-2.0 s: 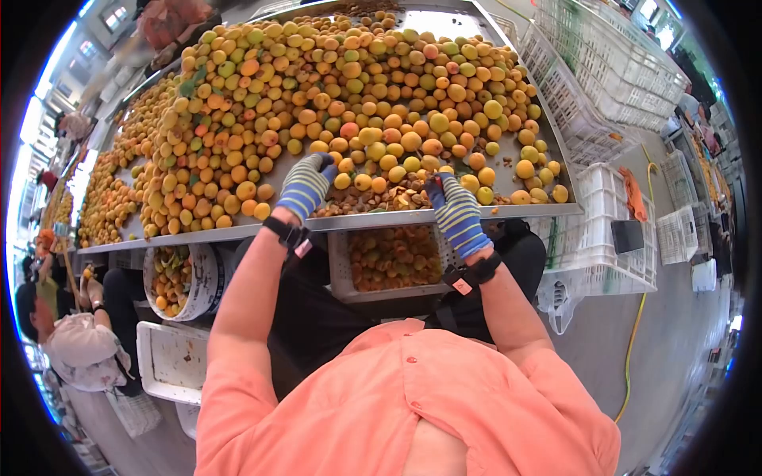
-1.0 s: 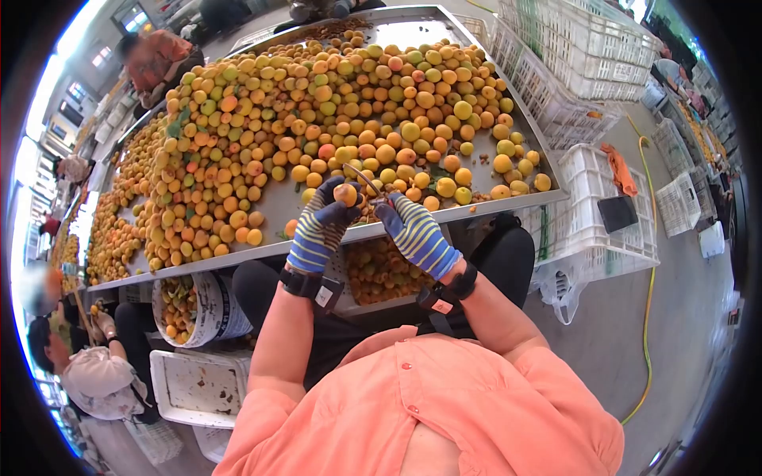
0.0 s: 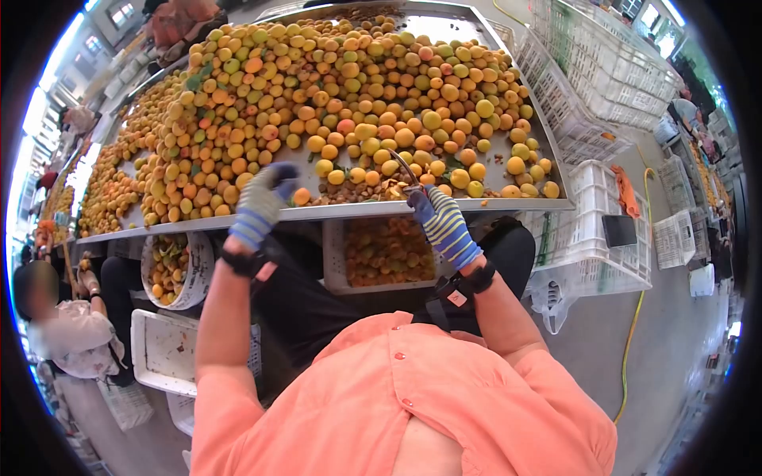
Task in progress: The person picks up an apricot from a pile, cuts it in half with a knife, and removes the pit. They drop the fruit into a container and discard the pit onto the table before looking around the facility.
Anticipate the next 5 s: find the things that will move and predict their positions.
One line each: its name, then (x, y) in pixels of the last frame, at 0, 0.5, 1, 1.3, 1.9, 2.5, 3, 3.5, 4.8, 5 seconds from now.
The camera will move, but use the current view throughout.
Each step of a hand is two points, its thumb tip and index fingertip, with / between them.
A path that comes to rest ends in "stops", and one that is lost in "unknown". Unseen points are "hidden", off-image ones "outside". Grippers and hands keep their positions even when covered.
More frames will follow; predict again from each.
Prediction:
curved knife: (408, 173) (435, 184) (404, 170) (410, 173) (411, 171) (384, 139) (378, 151) (393, 164) (384, 177) (388, 173)
yellow apricot: (356, 175) (360, 173) (379, 171) (393, 186) (396, 191) (371, 146) (365, 149) (380, 157) (375, 172) (385, 165)
left hand: (296, 182)/(297, 169) (362, 172)/(359, 151) (368, 168)/(384, 166) (382, 181)/(396, 177) (395, 184)/(402, 180) (375, 145)/(378, 141) (358, 143)/(367, 139) (369, 145)/(388, 151) (370, 166)/(382, 165) (377, 163)/(383, 159)
right hand: (413, 196)/(415, 199) (439, 206)/(446, 208) (409, 194)/(403, 195) (416, 198)/(416, 192) (418, 193)/(421, 193) (395, 143)/(397, 160) (387, 175)/(383, 174) (395, 186)/(398, 182) (391, 198)/(403, 197) (393, 193)/(405, 194)

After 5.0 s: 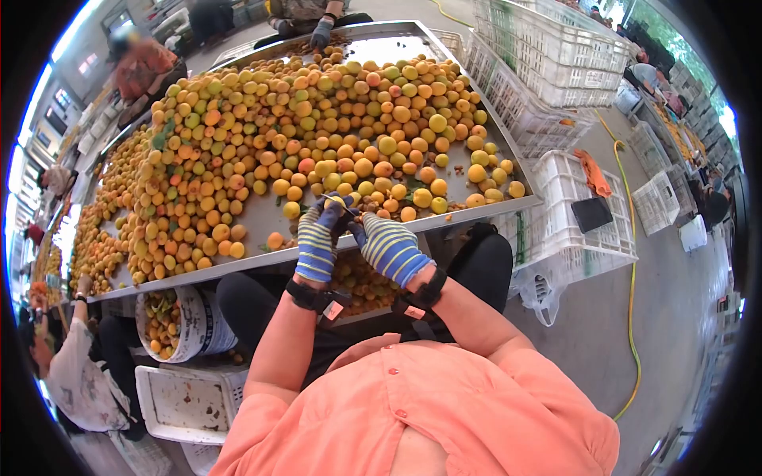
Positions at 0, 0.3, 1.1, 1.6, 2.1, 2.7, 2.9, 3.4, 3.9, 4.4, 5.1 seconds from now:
curved knife: (346, 208) (348, 211) (340, 213) (351, 183) (356, 191) (373, 169) (354, 207) (411, 137) (421, 139) (398, 159) (375, 194)
yellow apricot: (342, 202) (330, 203) (326, 211) (345, 209) (351, 213) (334, 212) (335, 209) (364, 225) (375, 219) (354, 210) (355, 267)
left hand: (333, 201)/(340, 196) (339, 200)/(337, 194) (339, 217)/(313, 184) (348, 211)/(350, 204) (355, 210)/(365, 206) (325, 207)/(333, 204) (330, 210)/(336, 195) (345, 214)/(371, 218) (364, 216)/(372, 214) (332, 192)/(360, 202) (351, 255)/(359, 261)
right hand: (354, 227)/(367, 225) (350, 227)/(363, 228) (341, 234)/(353, 237) (354, 206)/(360, 201) (358, 212)/(362, 202) (365, 196)/(365, 183) (350, 221)/(358, 206) (390, 151)/(380, 173) (401, 148)/(398, 176) (387, 157)/(386, 175) (361, 201)/(376, 188)

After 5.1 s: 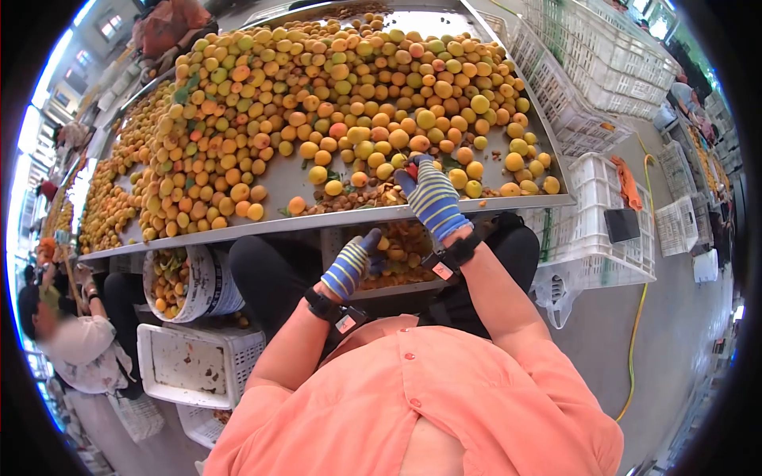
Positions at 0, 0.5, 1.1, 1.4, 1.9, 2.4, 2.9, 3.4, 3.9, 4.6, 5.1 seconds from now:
curved knife: (412, 169) (405, 184) (366, 197) (380, 201) (383, 214) (384, 218) (390, 216) (391, 209) (404, 188) (450, 141) (459, 135)
reddish-orange apricot: (296, 206) (300, 205) (353, 197) (365, 197) (370, 207) (364, 203) (377, 206) (384, 206) (390, 205) (391, 232) (406, 212)
left hand: (378, 231)/(386, 237) (306, 206)/(291, 201) (345, 199)/(355, 177) (359, 198)/(370, 186) (373, 210)/(375, 196) (370, 203)/(373, 186) (373, 199)/(378, 184) (383, 213)/(388, 195) (382, 211)/(388, 186) (371, 200)/(400, 215) (391, 187)/(412, 201)
right hand: (397, 174)/(413, 163) (398, 193)/(409, 185) (376, 224)/(384, 220) (388, 227)/(396, 221) (390, 236)/(396, 228) (390, 237)/(394, 223) (392, 230)/(401, 221) (398, 225)/(390, 229) (400, 205)/(411, 196) (431, 162)/(421, 180) (440, 145)/(431, 170)

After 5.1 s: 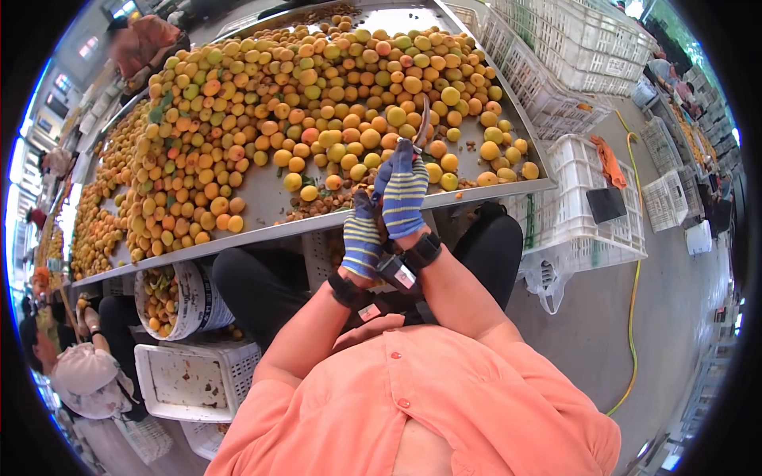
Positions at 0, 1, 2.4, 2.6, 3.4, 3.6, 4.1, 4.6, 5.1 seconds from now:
curved knife: (423, 129) (453, 117) (367, 180) (363, 193) (369, 201) (372, 200) (365, 204) (359, 204) (373, 207)
red-blushed apricot: hidden hidden (341, 180) (344, 189) (352, 189) (354, 190) (351, 198) (345, 199) (322, 206)
left hand: (361, 187)/(384, 199) (366, 197)/(366, 194) (320, 171)/(346, 170) (324, 182)/(347, 177) (353, 188)/(360, 173) (357, 192)/(350, 159) (343, 189)/(351, 175) (351, 198)/(350, 185) (318, 206)/(325, 189)
right hand: (404, 140)/(398, 167) (434, 134)/(427, 145) (376, 206)/(379, 201) (371, 218)/(381, 218) (373, 222)/(383, 216) (376, 221)/(388, 214) (369, 224)/(382, 218) (364, 226)/(371, 222) (372, 231)/(382, 233)

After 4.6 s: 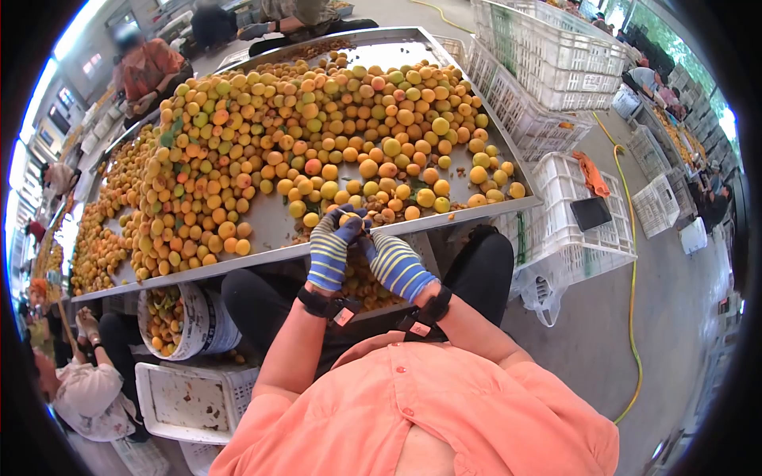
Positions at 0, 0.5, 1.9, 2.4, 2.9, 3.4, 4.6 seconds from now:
curved knife: (361, 225) (374, 226) (425, 161) (428, 158) (402, 170) (357, 161) (388, 207)
red-blushed apricot: (349, 220) (327, 228) (371, 244) (376, 233) (358, 224) (342, 229) hidden
left hand: (355, 218)/(353, 208) (324, 227)/(330, 213) (354, 233)/(377, 239) (362, 227)/(371, 227) (343, 210)/(356, 212) (326, 204)/(351, 214) (283, 199)/(282, 180)
right hand: (366, 244)/(372, 241) (373, 247)/(382, 250) (404, 173)/(397, 196) (410, 163)/(401, 184) (395, 168)/(385, 189) (351, 177)/(357, 184) (387, 229)/(391, 226)

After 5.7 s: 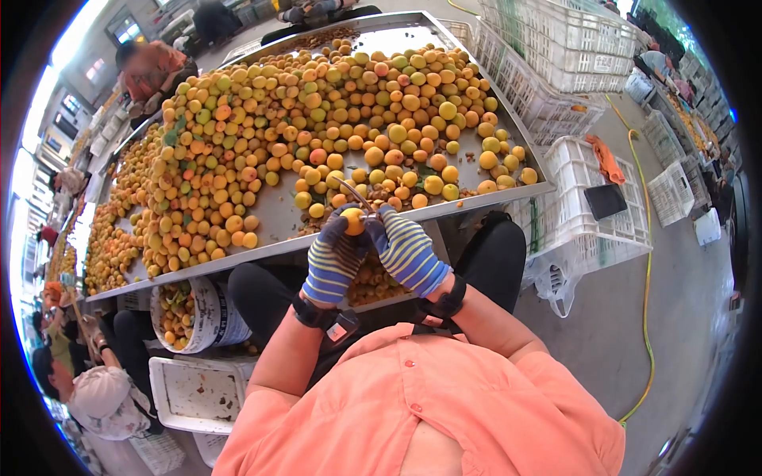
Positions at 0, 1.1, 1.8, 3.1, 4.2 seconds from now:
curved knife: (360, 198) (335, 173) (368, 207) (368, 207) hidden
golden apricot: (352, 221) (320, 188) (353, 199) (364, 209) (345, 209)
left hand: (337, 219)/(355, 204) (314, 188)/(323, 179) (335, 191)/(354, 184) (365, 204)/(369, 199) (331, 205)/(348, 203)
right hand: (368, 222)/(381, 220) (344, 181)/(339, 201) (365, 222)/(370, 228) (368, 231)/(372, 232) (367, 229)/(364, 222)

